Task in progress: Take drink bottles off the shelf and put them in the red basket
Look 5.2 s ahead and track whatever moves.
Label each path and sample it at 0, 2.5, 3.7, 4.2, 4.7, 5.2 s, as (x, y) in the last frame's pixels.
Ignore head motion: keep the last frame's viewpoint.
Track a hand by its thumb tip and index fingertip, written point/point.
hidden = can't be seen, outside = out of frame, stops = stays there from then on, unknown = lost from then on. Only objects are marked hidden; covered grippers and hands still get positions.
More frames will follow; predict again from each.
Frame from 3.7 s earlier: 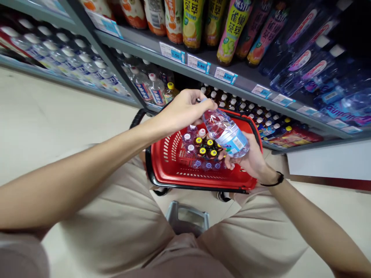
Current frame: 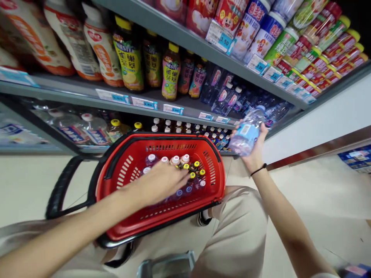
small water bottle with blue cap: (248, 132) (186, 176) stops
left hand: (185, 175)/(180, 181) (193, 180)/(183, 157) (192, 180)/(182, 157) (192, 179)/(181, 157) stops
right hand: (261, 122)/(243, 121) (179, 164)/(164, 183) (182, 169)/(172, 193) (181, 170)/(171, 192) (182, 171)/(170, 193) (181, 171)/(172, 195)

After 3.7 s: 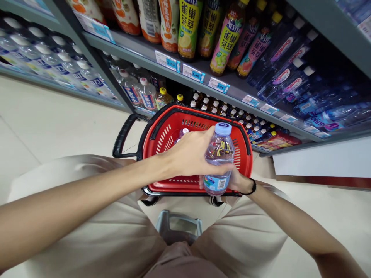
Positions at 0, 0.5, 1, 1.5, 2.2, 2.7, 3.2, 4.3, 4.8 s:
small water bottle with blue cap: (219, 159) (219, 159) (219, 158) (218, 159) (218, 158) (218, 158) (218, 158) (218, 143) (199, 135)
left hand: (232, 168)/(222, 140) (231, 167)/(221, 140) (230, 166)/(219, 142) (230, 166)/(219, 142) (230, 166)/(217, 144) (230, 166)/(219, 143) (229, 165)/(218, 143) (229, 162)/(224, 140) (210, 142)/(204, 131)
right hand: (219, 152)/(203, 172) (217, 152)/(203, 170) (218, 154)/(202, 171) (217, 154)/(203, 173) (219, 152)/(203, 172) (218, 151)/(201, 170) (217, 152)/(203, 168) (221, 140)/(212, 143) (231, 163)/(232, 165)

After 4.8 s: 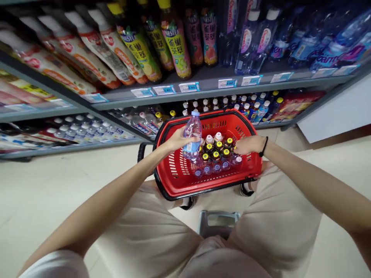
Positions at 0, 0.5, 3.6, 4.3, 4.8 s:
small water bottle with blue cap: (192, 137) (213, 138) (200, 134) stops
Ganten water bottle with blue cap: hidden (347, 48) (337, 25) (208, 145) (218, 149)
left hand: (202, 139)/(197, 131) (212, 144)/(214, 132) (196, 156)/(201, 151) (203, 171)/(208, 141) (206, 163)/(221, 149)
right hand: (233, 150)/(237, 151) (233, 148)/(234, 146) (318, 30)/(344, 13) (215, 113)/(201, 125) (225, 114)/(216, 130)

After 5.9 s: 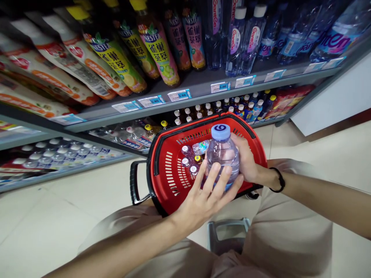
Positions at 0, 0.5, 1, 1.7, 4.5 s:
Ganten water bottle with blue cap: (222, 158) (222, 158) (221, 157) (221, 157) (216, 149)
left hand: (222, 187)/(242, 178) (222, 187)/(241, 177) (222, 188)/(240, 176) (222, 186)/(240, 175) (221, 182)/(214, 138)
right hand: (223, 134)/(217, 140) (223, 132)/(217, 138) (224, 132)/(217, 138) (224, 130)/(219, 144) (215, 121)/(206, 133)

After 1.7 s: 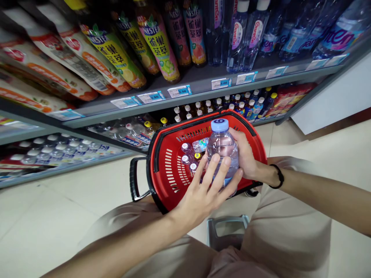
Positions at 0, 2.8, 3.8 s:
Ganten water bottle with blue cap: (222, 154) (217, 145) (202, 159)
left hand: (222, 183)/(241, 171) (221, 179)/(215, 134) (211, 160)/(207, 148)
right hand: (225, 126)/(220, 140) (216, 117)/(206, 130) unknown

